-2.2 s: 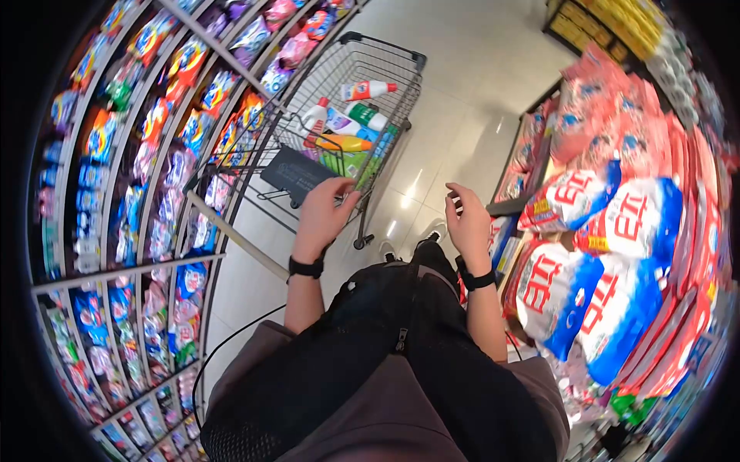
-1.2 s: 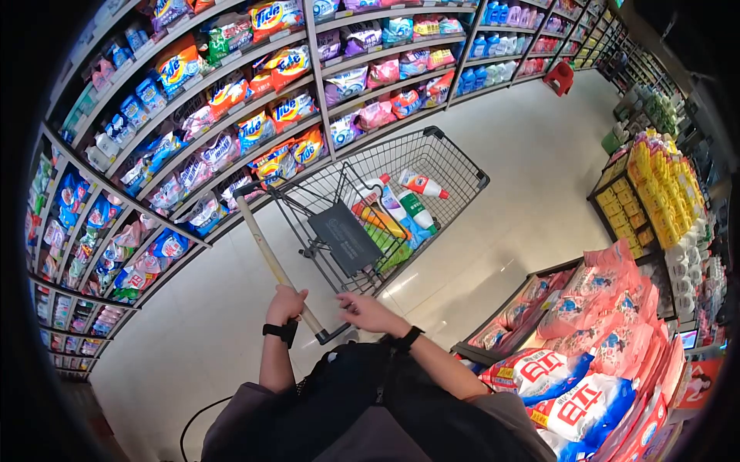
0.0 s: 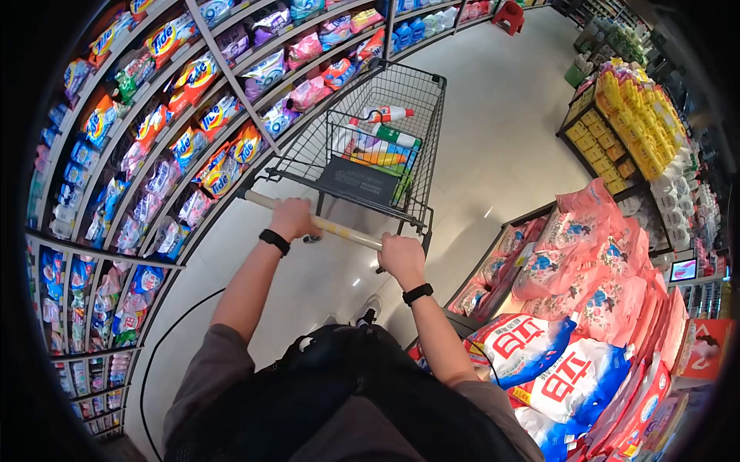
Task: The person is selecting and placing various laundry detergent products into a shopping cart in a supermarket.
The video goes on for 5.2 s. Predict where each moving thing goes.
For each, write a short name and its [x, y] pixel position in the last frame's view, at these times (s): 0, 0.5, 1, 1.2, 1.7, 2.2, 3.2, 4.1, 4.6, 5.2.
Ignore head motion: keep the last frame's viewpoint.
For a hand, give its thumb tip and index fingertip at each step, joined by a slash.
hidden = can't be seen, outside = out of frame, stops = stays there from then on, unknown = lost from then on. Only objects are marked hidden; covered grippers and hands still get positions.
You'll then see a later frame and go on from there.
wire shopping cart: [370, 156] [394, 109] [384, 80] [382, 67] [394, 43] [403, 51] [394, 98] [315, 206] [264, 242] [223, 280]
left hand: [317, 234]/[303, 213] [334, 167]/[320, 160] [337, 113]/[330, 108] [342, 98]/[333, 96] [352, 74]/[346, 73] [377, 92]/[373, 89] [405, 172]/[400, 176] [352, 281]/[344, 280] [315, 306]/[307, 306] [280, 310]/[276, 315]
right hand: [382, 246]/[390, 244] [426, 182]/[430, 181] [416, 135]/[419, 133] [417, 124]/[419, 122] [425, 97]/[427, 95] [455, 103]/[457, 100] [484, 150]/[485, 148] [431, 210]/[429, 208] [372, 220]/[369, 218] [299, 212]/[292, 211]

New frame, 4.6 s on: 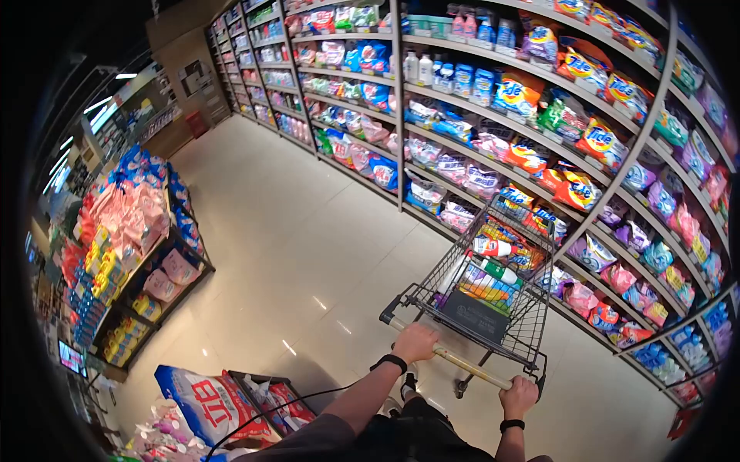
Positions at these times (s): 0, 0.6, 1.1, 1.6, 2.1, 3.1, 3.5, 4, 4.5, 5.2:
wire shopping cart: [486, 295] [442, 253] [409, 231] [357, 203] [311, 183] [277, 144] [263, 132] [248, 100] [239, 85] [237, 75]
left hand: [431, 347]/[432, 340] [423, 313]/[418, 310] [402, 286]/[398, 285] [371, 260]/[363, 259] [327, 225]/[320, 228] [293, 168]/[288, 173] [283, 148]/[277, 152] [222, 84]/[221, 86] [226, 46]/[226, 42] [224, 44]/[224, 40]
right hand: [510, 384]/[513, 382] [510, 318]/[511, 313] [484, 264]/[485, 260] [441, 222]/[440, 218] [388, 188]/[386, 185] [329, 142]/[329, 139] [311, 129]/[310, 126] [297, 118]/[296, 115] [286, 111]/[286, 109] [274, 101]/[274, 99]

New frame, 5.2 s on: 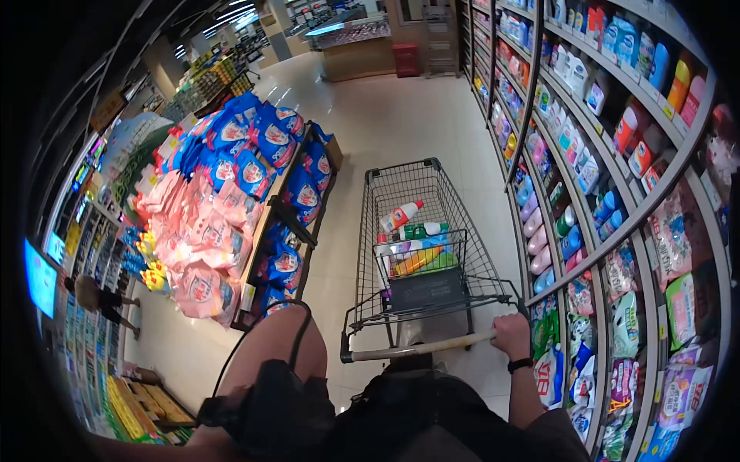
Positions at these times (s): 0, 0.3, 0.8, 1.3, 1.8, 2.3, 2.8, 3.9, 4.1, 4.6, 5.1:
wire shopping cart: [420, 256] [436, 198] [444, 172] [453, 153] [467, 139] [463, 117] [459, 114] [464, 110] [464, 115] [461, 108] [467, 106]
right hand: [495, 328]/[497, 328] [499, 280]/[502, 278] [503, 218]/[506, 214] [505, 191]/[507, 188] [518, 166]/[519, 163] [476, 148]/[477, 146] [467, 141]/[466, 139] [479, 147]/[505, 141] [486, 158]/[509, 147] [492, 149]/[512, 137] [521, 137]/[531, 128]

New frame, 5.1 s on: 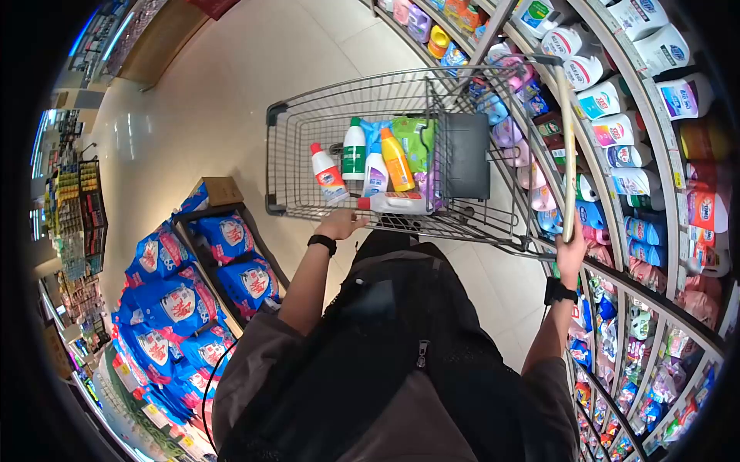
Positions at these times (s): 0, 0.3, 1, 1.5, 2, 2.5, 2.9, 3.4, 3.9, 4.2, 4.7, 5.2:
wire shopping cart: [410, 156] [403, 122] [428, 55] stops
white OMO detergent jug with red cap: [397, 203] [372, 191] [399, 143] [358, 108] [480, 19] [643, 226] [667, 266] [716, 266] [725, 257] [729, 259] [722, 274] [722, 274]
left hand: [368, 214]/[353, 214] [357, 193]/[348, 188] [395, 156]/[389, 145] [345, 110]/[350, 101] [454, 2]/[484, 7] [689, 214]/[721, 194] [657, 283]/[666, 265] [718, 253]/[726, 249] [722, 258]/[732, 245] unknown
right hand: [560, 239]/[576, 209] [556, 186]/[573, 168] [505, 194]/[528, 184] [469, 140]/[480, 125] [462, 73]/[496, 38] [622, 248]/[624, 232] [658, 298]/[663, 279] [715, 276]/[723, 280] [722, 271]/[727, 270] [721, 270]/[728, 274] [675, 295]/[690, 286] [583, 327]/[592, 311]

